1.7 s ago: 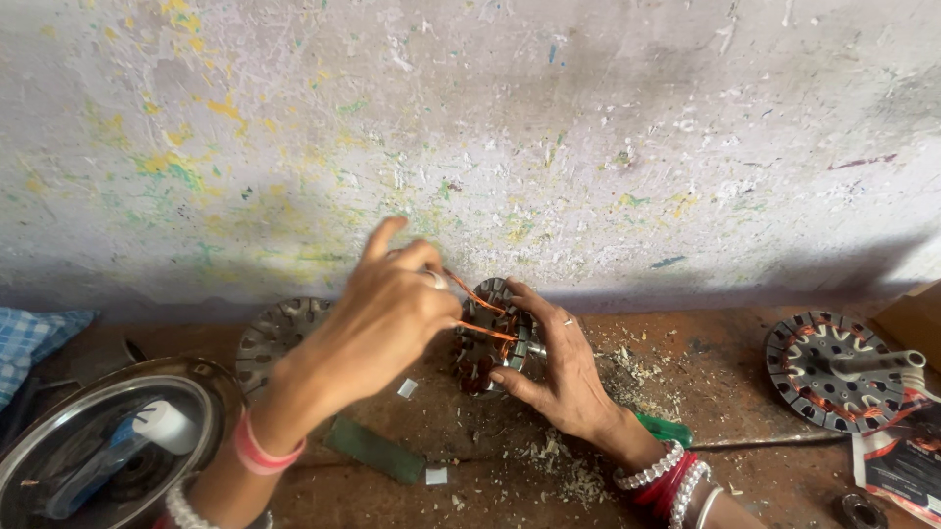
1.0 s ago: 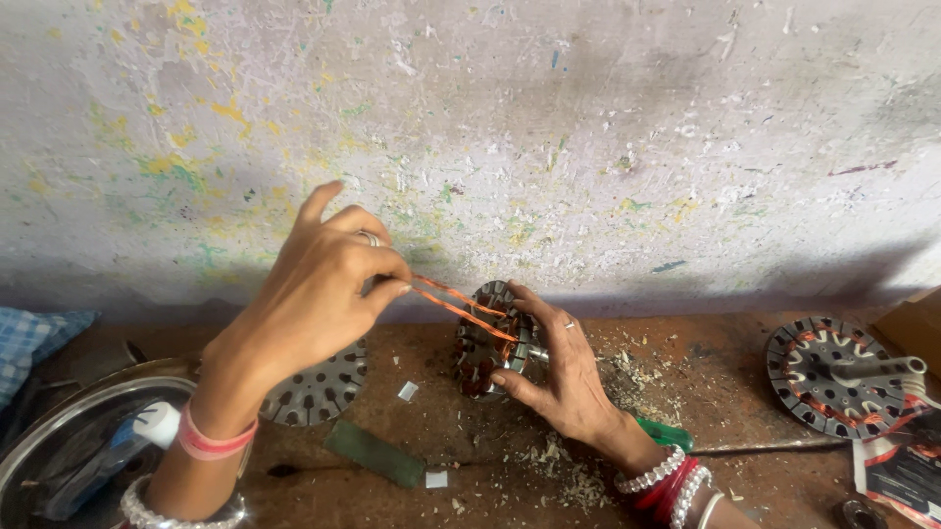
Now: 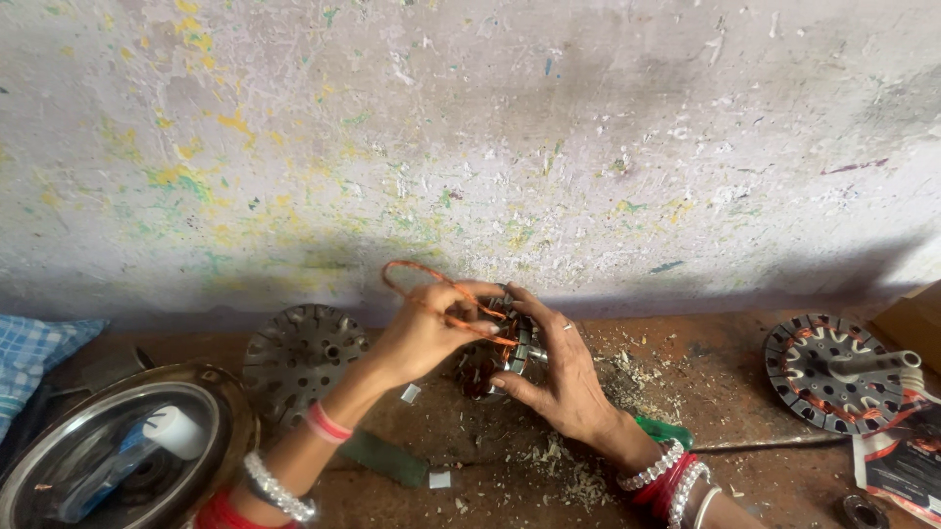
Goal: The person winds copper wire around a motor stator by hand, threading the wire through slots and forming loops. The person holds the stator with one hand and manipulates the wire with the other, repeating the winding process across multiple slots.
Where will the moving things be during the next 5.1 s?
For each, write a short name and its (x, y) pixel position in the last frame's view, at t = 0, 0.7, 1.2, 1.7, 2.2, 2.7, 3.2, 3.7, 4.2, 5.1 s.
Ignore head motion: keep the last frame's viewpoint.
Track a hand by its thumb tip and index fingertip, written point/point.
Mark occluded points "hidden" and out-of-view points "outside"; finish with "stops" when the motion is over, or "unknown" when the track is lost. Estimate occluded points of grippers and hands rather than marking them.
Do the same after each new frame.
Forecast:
copper wire loop: (434, 292) (434, 297) (433, 301) (432, 276) (435, 296) (436, 297) (452, 288) (512, 281) (556, 268) (542, 273)
left hand: (492, 327)/(499, 300) (499, 322)/(502, 317) (476, 303)/(478, 300) (425, 254)/(425, 250) (499, 325)/(510, 297) (503, 319)/(508, 310) (502, 320)/(508, 318) stops
right hand: (494, 380)/(521, 299) (494, 381)/(524, 295) (494, 383)/(522, 299) (494, 383)/(524, 294) (492, 382)/(525, 293) (491, 375)/(506, 336) (511, 355)/(513, 339) (539, 338)/(534, 335) (592, 311)/(582, 313) (541, 328)/(534, 325)

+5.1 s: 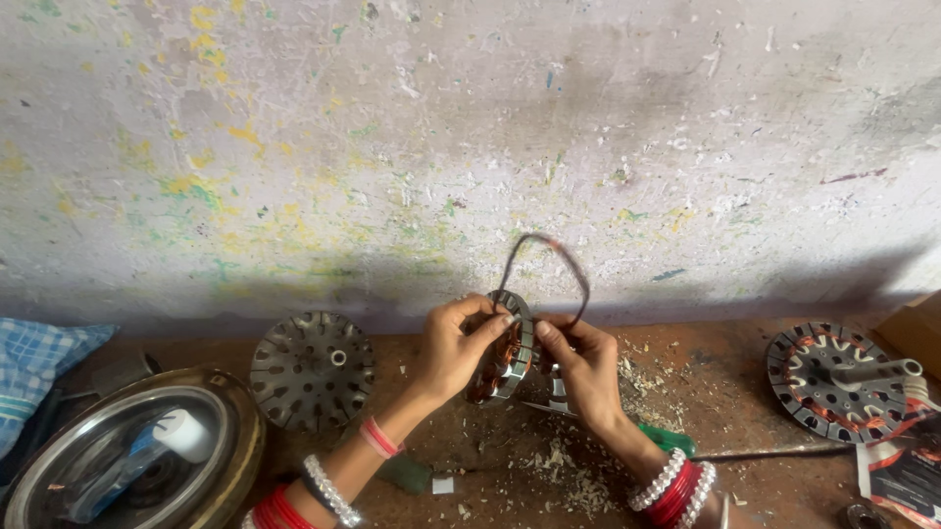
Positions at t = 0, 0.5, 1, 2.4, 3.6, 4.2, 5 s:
copper wire loop: (543, 278) (556, 295) (545, 302) (543, 303) (538, 345) (488, 334) (466, 326)
left hand: (506, 321)/(510, 322) (507, 322)/(510, 325) (506, 320)/(509, 326) (515, 328)/(511, 334) (522, 332)/(526, 324) (518, 318)/(526, 324) (502, 319)/(492, 324)
right hand: (543, 332)/(536, 329) (580, 313)/(571, 308) (541, 339)/(540, 323) (544, 335)/(539, 325) (557, 333)/(544, 321) (533, 313)/(532, 285) (515, 346)/(519, 305)

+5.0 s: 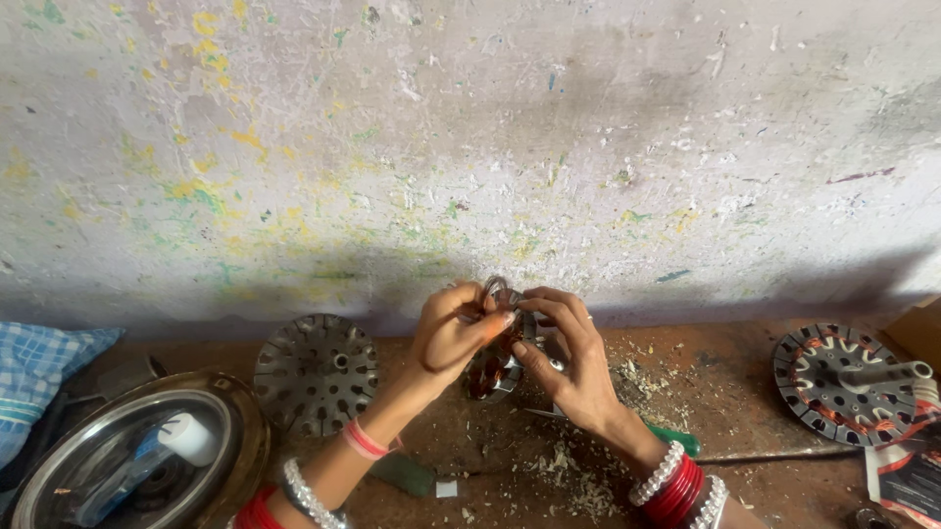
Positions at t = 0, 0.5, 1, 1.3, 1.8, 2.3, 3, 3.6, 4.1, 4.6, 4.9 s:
copper wire loop: (470, 326) (460, 319) (475, 309) (441, 284) (436, 282) (413, 285) (417, 290) (410, 303) (447, 316) (411, 307) (414, 294)
left hand: (506, 319)/(496, 324) (498, 312)/(485, 293) (497, 291)/(485, 266) (434, 240)/(439, 239) (401, 238)/(421, 228) (358, 242)/(376, 212) (369, 248)/(361, 201) (474, 333)/(523, 283) (446, 332)/(418, 349) (370, 323)/(380, 308) (387, 309)/(393, 300)
right hand: (520, 346)/(523, 305) (521, 352)/(520, 312) (520, 350)/(522, 314) (521, 350)/(521, 315) (520, 351)/(520, 315) (521, 351)/(521, 315) (519, 351)/(509, 331) stops

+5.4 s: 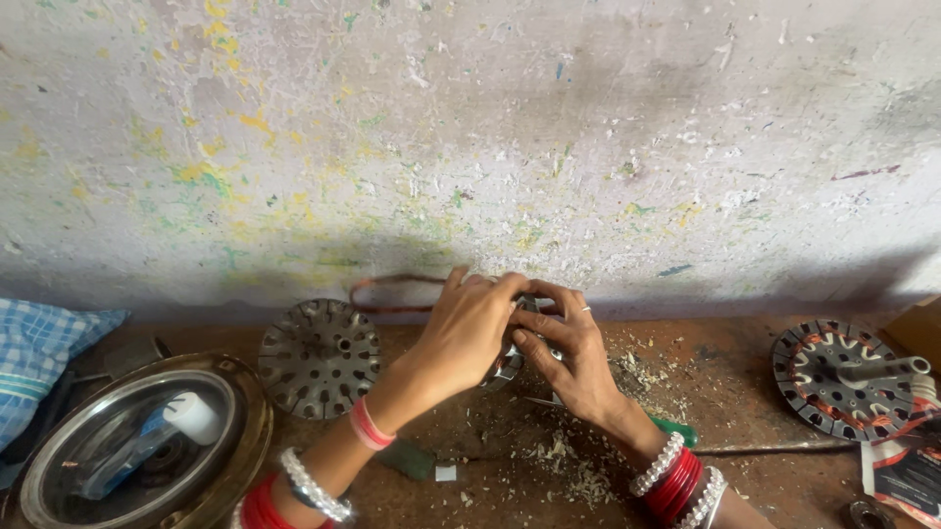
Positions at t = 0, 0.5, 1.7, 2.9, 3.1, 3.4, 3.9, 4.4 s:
copper wire loop: (409, 294) (398, 308) (415, 281) (402, 301) (395, 301) (384, 297) (426, 283) (423, 275)
left hand: (502, 306)/(518, 287) (496, 309)/(489, 298) (370, 254)/(374, 246) (508, 304)/(502, 304) (509, 295)/(509, 292) (492, 291)/(488, 294) (420, 261)/(418, 259) (408, 236)/(408, 235)

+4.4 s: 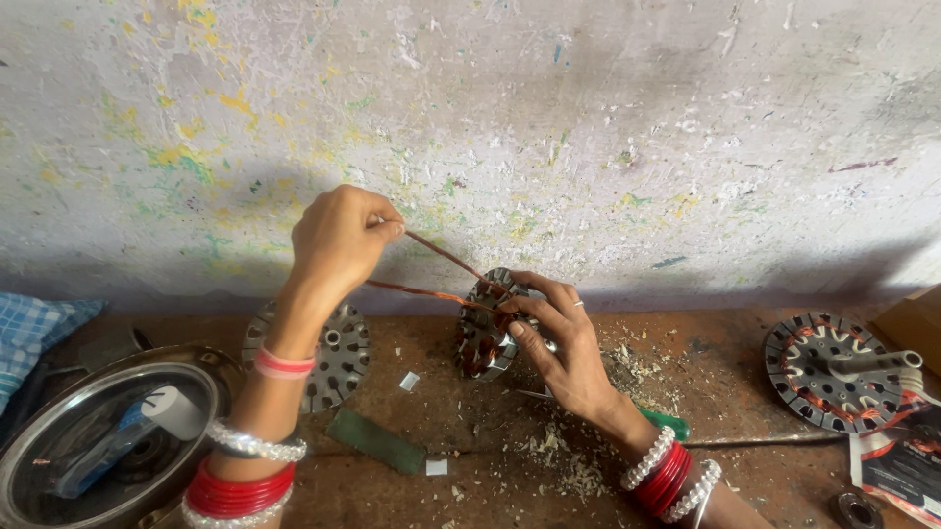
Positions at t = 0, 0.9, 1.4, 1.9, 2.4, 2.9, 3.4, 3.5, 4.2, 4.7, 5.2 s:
copper wire loop: (413, 266) (408, 264) (399, 274) (399, 273) (392, 283) (410, 272) (420, 278) (458, 286) (402, 279) (407, 291) (402, 291)
left hand: (398, 226)/(398, 225) (370, 223)/(374, 216) (485, 307)/(493, 291) (486, 309)/(488, 303) (471, 304)/(455, 316) (380, 280)/(373, 294) (410, 284)/(401, 269) (443, 291)/(435, 291) (491, 300)/(494, 293) (487, 312)/(495, 275) (483, 306)/(486, 312)

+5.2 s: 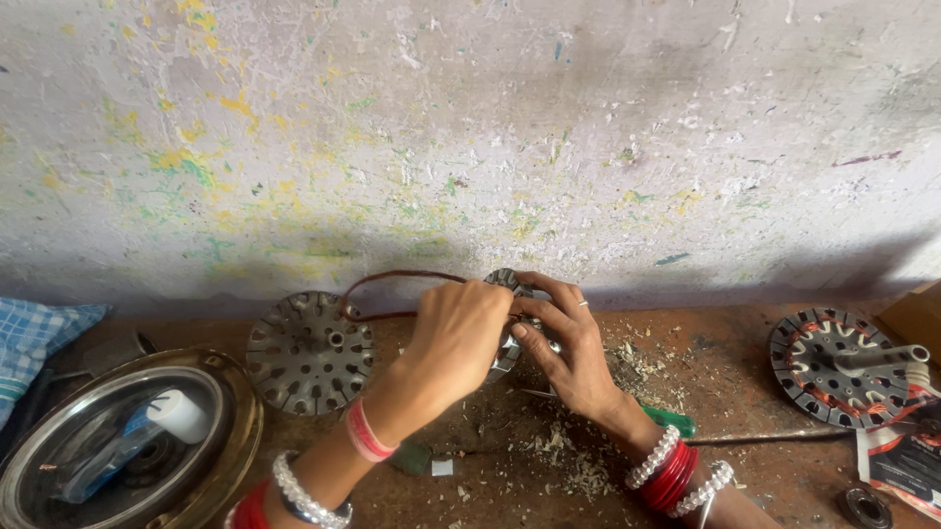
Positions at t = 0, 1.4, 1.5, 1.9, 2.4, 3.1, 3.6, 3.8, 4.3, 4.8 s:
copper wire loop: (401, 294) (412, 272) (416, 294) (397, 283) (387, 305) (390, 278) (454, 296) (433, 290) (416, 282) (398, 276)
left hand: (483, 307)/(486, 314) (381, 238)/(380, 241) (399, 232)/(398, 224) (487, 291)/(500, 269) (498, 292)/(495, 290) (477, 276)/(481, 290) (458, 276)/(459, 278) (426, 269)/(426, 271) (408, 243)/(397, 220) (469, 308)/(481, 296)
right hand: (514, 330)/(510, 304) (515, 330)/(507, 308) (515, 330)/(507, 309) (515, 331)/(508, 306) (512, 332)/(507, 306) (513, 332)/(508, 309) (512, 331)/(508, 309) (514, 330)/(509, 308) (519, 330)/(509, 301) (523, 327)/(520, 282)

